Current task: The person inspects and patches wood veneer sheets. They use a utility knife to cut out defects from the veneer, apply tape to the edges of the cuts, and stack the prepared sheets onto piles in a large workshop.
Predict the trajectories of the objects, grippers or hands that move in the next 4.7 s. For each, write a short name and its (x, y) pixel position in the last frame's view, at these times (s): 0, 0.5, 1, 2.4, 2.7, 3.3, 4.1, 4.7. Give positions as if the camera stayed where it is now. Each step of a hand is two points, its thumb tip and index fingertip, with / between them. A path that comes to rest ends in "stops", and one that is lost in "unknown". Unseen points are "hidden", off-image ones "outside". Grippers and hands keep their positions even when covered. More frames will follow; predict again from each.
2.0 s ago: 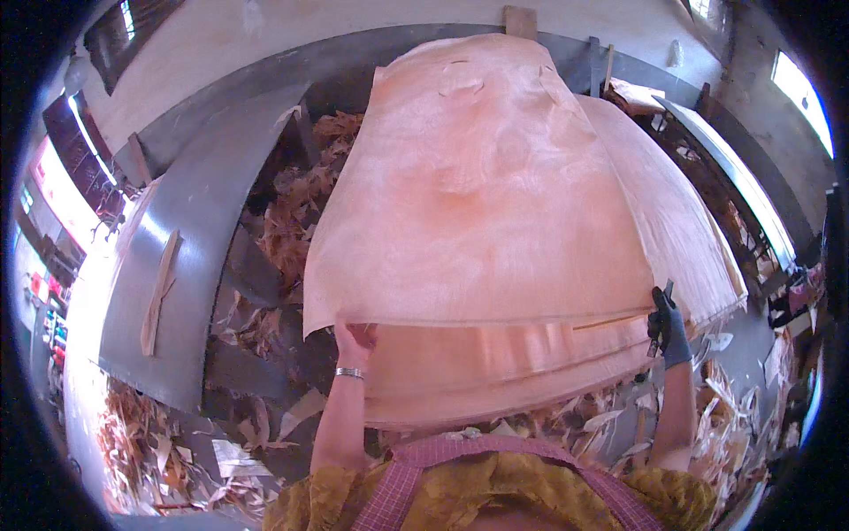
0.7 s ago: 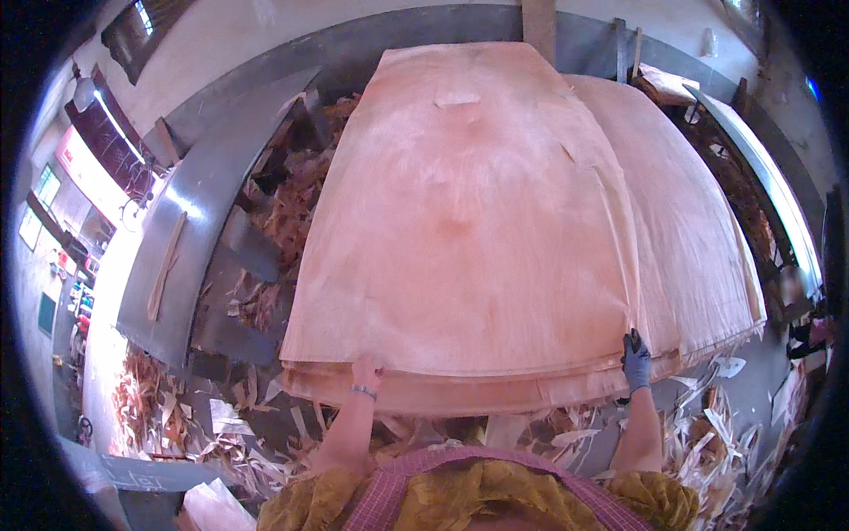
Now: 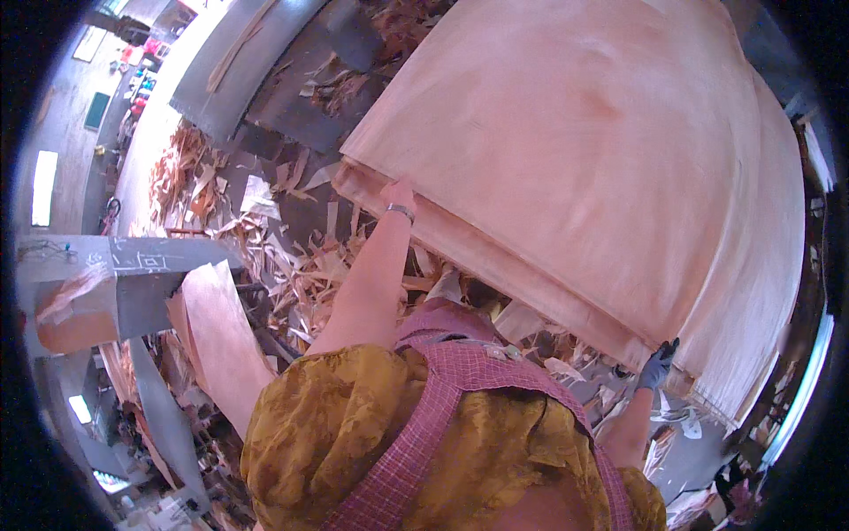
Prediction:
large pale veneer sheet: (584, 113) (572, 129) (601, 160) (613, 107) (584, 113) stops
long thin bamboo stick: hidden hidden hidden (769, 300) (719, 196) outside (602, 47) (602, 47)
black utility knife: (671, 349) (677, 352) (675, 348) hidden hidden hidden (614, 226) (629, 246)
left hand: (408, 175)/(404, 180) (421, 178)/(417, 183) (411, 173)/(409, 182) (476, 205)/(481, 175) (488, 202)/(491, 173) (495, 202)/(503, 175) (504, 178)/(508, 156) (625, 323)/(655, 304)
right hand: (667, 346)/(679, 337) (672, 347)/(682, 342) (670, 342)/(683, 338) (640, 450)/(644, 454) (651, 323)/(649, 322) (626, 64)/(628, 79) (599, 202)/(614, 196) (671, 352)/(671, 348)

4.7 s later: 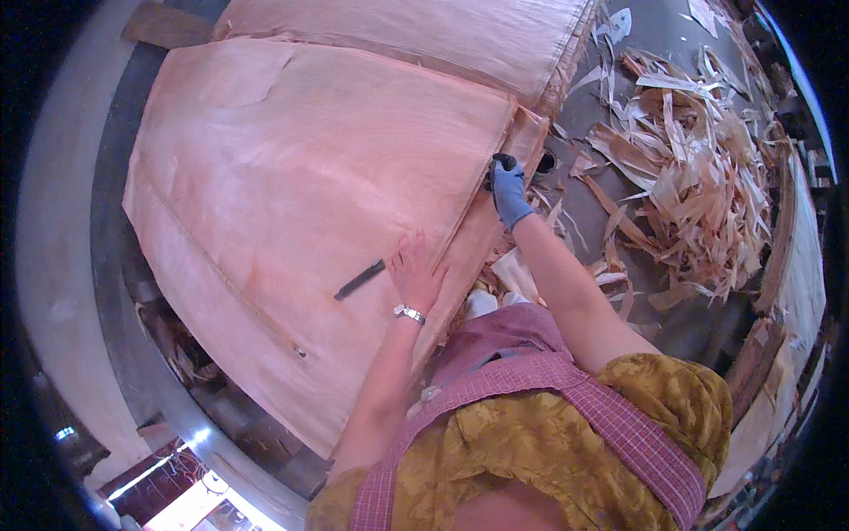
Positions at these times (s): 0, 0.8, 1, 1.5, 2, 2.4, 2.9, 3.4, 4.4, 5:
large pale veneer sheet: (299, 206) (299, 206) (299, 206) (299, 206) (299, 206) (299, 206) (299, 206) (299, 206) (297, 185) (272, 199)
bunch of thin veneer sheets: hidden hidden hidden hidden hidden hidden hidden hidden (406, 145) (366, 166)
left hand: (446, 263)/(421, 230) (446, 258)/(421, 226) (446, 259)/(422, 224) (444, 261)/(423, 230) (445, 257)/(426, 230) (454, 249)/(429, 218) (455, 244)/(432, 209) (479, 215)/(454, 177) (454, 172)/(443, 175) (391, 185)/(389, 183)
right hand: (496, 159)/(492, 157) (483, 154)/(484, 162) (485, 158)/(485, 163) (486, 156)/(486, 162) (470, 170)/(491, 168) (464, 162)/(484, 158) (479, 157)/(480, 156) (482, 154)/(506, 148) (481, 134)/(489, 123) (492, 109)/(503, 115)

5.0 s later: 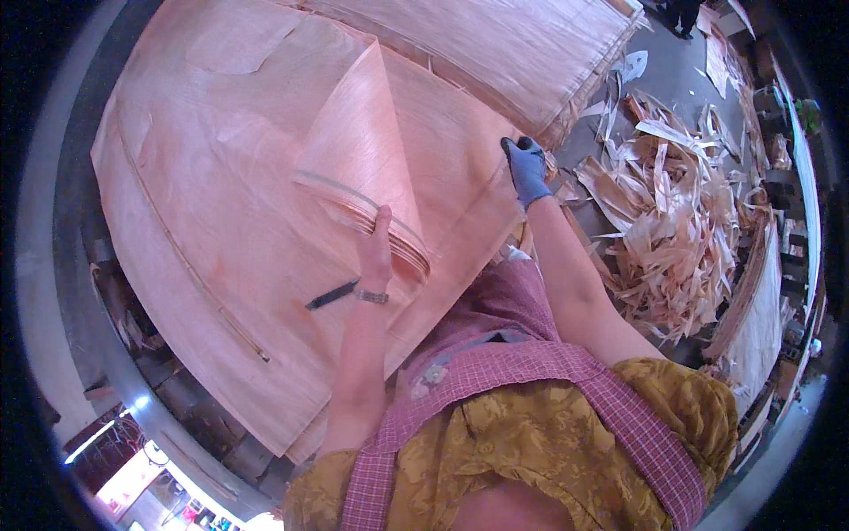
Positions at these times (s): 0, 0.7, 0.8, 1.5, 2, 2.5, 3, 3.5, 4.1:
bunch of thin veneer sheets: (361, 179) (355, 186) (356, 189) (385, 153) (383, 152) (390, 153) (385, 155) (390, 153) (394, 156)
left hand: (385, 207)/(380, 200) (370, 210)/(367, 208) (374, 209)/(371, 207) (399, 171)/(394, 174) (393, 169)/(388, 167) (392, 168)/(390, 167) (394, 166)/(394, 166) stops
right hand: (502, 140)/(510, 147) (496, 133)/(508, 112) (469, 148)/(480, 121) (432, 169)/(429, 152) (433, 160)/(440, 134) (437, 156)/(441, 135) (414, 148)/(417, 135) (446, 166)/(456, 142) (446, 148)/(451, 134)

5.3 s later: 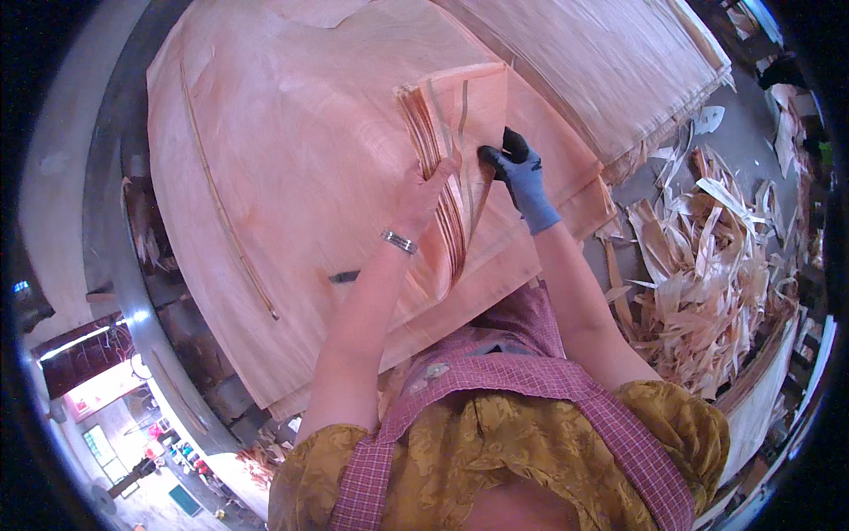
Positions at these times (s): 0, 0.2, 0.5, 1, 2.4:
right hand: (487, 151)/(494, 130) (516, 160)/(531, 145) (481, 164)/(509, 136) (501, 153)/(510, 137) (466, 154)/(485, 127)

